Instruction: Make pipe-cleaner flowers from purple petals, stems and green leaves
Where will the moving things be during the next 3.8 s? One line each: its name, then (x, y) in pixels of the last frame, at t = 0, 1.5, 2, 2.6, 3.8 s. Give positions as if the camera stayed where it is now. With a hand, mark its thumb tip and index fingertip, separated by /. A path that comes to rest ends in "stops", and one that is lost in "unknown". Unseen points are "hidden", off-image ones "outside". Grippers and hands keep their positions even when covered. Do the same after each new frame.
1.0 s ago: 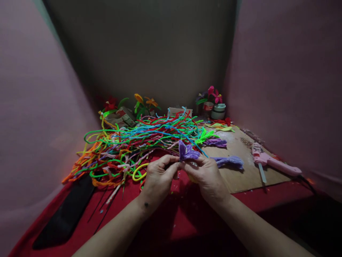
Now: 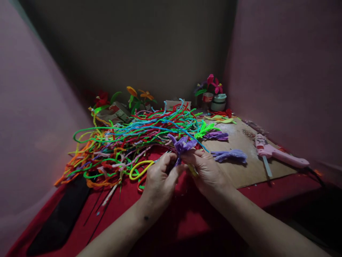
purple pipe-cleaner flower: (182, 146) (187, 150) (185, 147) (186, 154) (171, 143)
left hand: (185, 165)/(183, 165) (181, 164)/(180, 170) (184, 166)/(183, 168) (180, 174)/(177, 187) (167, 158)/(171, 170)
right hand: (181, 156)/(181, 152) (183, 161)/(178, 157) (182, 157)/(179, 156) (182, 170)/(180, 173) (172, 155)/(166, 156)

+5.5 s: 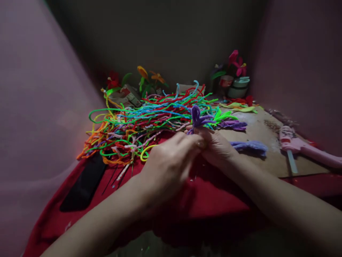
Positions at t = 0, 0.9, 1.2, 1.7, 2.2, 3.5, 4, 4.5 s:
purple pipe-cleaner flower: (198, 120) (197, 122) (194, 123) (193, 122) (192, 125) (193, 121) (198, 125) (199, 121)
left hand: (192, 150)/(195, 143) (187, 136)/(191, 135) (187, 133)/(187, 138) (190, 140)/(189, 145) (187, 140)/(187, 152) (186, 137)/(186, 146) (187, 143)/(187, 150) (186, 140)/(186, 144)
right hand: (195, 129)/(190, 128) (191, 137)/(187, 128) (191, 132)/(188, 135) (190, 134)/(184, 129) (189, 139)/(182, 138) (187, 137)/(181, 133) (188, 136)/(182, 132) (191, 133)/(180, 134)

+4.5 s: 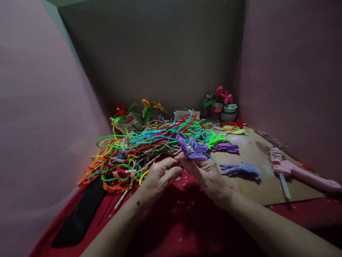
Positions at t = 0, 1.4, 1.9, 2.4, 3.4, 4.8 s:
purple pipe-cleaner flower: (191, 150) (177, 156) (170, 173) (164, 179) (172, 184) (182, 145)
left hand: (180, 167)/(181, 170) (173, 184)/(188, 176) (165, 154)/(166, 160) (166, 157)/(165, 161) (181, 160)/(178, 171) (180, 160)/(182, 159)
right hand: (183, 162)/(175, 162) (178, 166)/(170, 169) (169, 179)/(163, 184) (165, 187)/(160, 191) (162, 189)/(165, 200) (178, 152)/(174, 156)

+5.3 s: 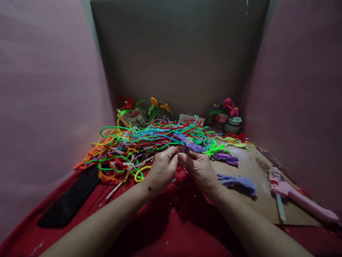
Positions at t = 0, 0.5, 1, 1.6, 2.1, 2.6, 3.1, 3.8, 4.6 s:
purple pipe-cleaner flower: (189, 146) (184, 146) (185, 148) (183, 143) (185, 146) (182, 147) (184, 147) (188, 149) (185, 147)
left hand: (180, 156)/(182, 162) (180, 155)/(177, 161) (180, 163)/(182, 164) (180, 154)/(178, 163) (183, 163)/(183, 163) (177, 157)/(178, 164) (179, 156)/(177, 163) stops

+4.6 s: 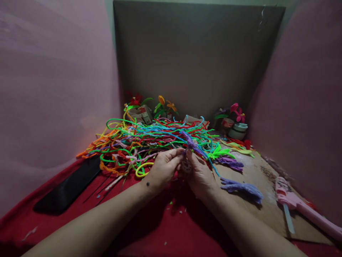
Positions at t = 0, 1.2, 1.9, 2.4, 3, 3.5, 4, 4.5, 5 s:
left hand: (187, 155)/(189, 159) (184, 160)/(183, 166) (185, 152)/(185, 160) (184, 155)/(183, 165) (182, 153)/(179, 161) (182, 158)/(184, 162) (183, 154)/(180, 162) (181, 163)/(186, 166) (184, 156)/(180, 166)

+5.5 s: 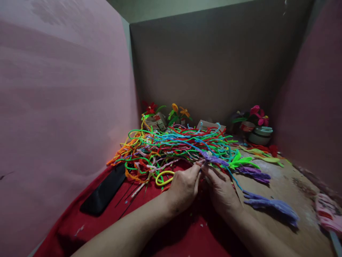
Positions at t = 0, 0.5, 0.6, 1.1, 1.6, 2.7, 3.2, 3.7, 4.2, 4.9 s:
purple pipe-cleaner flower: (211, 159) (210, 156) (209, 155) (209, 156) (208, 153) (208, 153) (209, 154) (209, 156) (209, 157) (207, 153)
left hand: (202, 174)/(207, 173) (206, 168)/(203, 175) (204, 167)/(201, 174) (200, 172)/(203, 175) (202, 165)/(199, 172) (202, 165)/(199, 173) (202, 166)/(202, 174) (204, 168)/(201, 176) (201, 170)/(203, 176) (202, 166)/(198, 174)

